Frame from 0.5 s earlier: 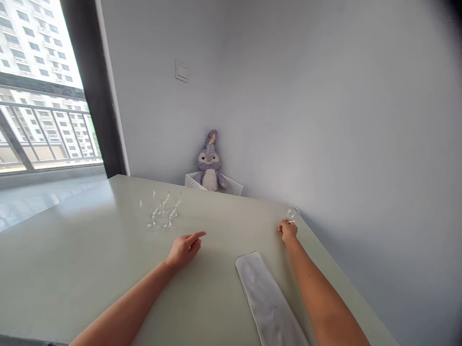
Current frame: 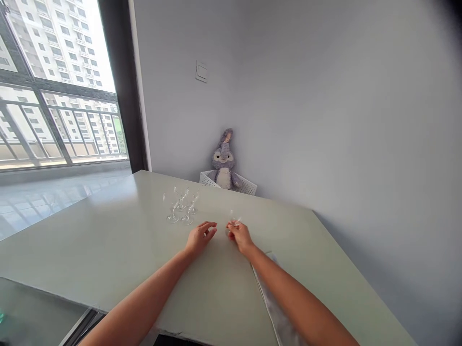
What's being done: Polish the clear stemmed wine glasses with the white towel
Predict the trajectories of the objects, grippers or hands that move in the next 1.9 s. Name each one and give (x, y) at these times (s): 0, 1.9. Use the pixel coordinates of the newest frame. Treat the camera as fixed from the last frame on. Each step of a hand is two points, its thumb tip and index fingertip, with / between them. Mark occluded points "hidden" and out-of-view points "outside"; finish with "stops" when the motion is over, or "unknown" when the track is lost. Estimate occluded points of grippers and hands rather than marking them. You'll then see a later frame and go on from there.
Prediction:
clear stemmed wine glass: (234, 221) (172, 217)
white folded towel: (278, 306) (230, 263)
left hand: (215, 229)/(218, 227) (174, 238)/(173, 235)
right hand: (228, 224)/(229, 222) (223, 274)/(217, 250)

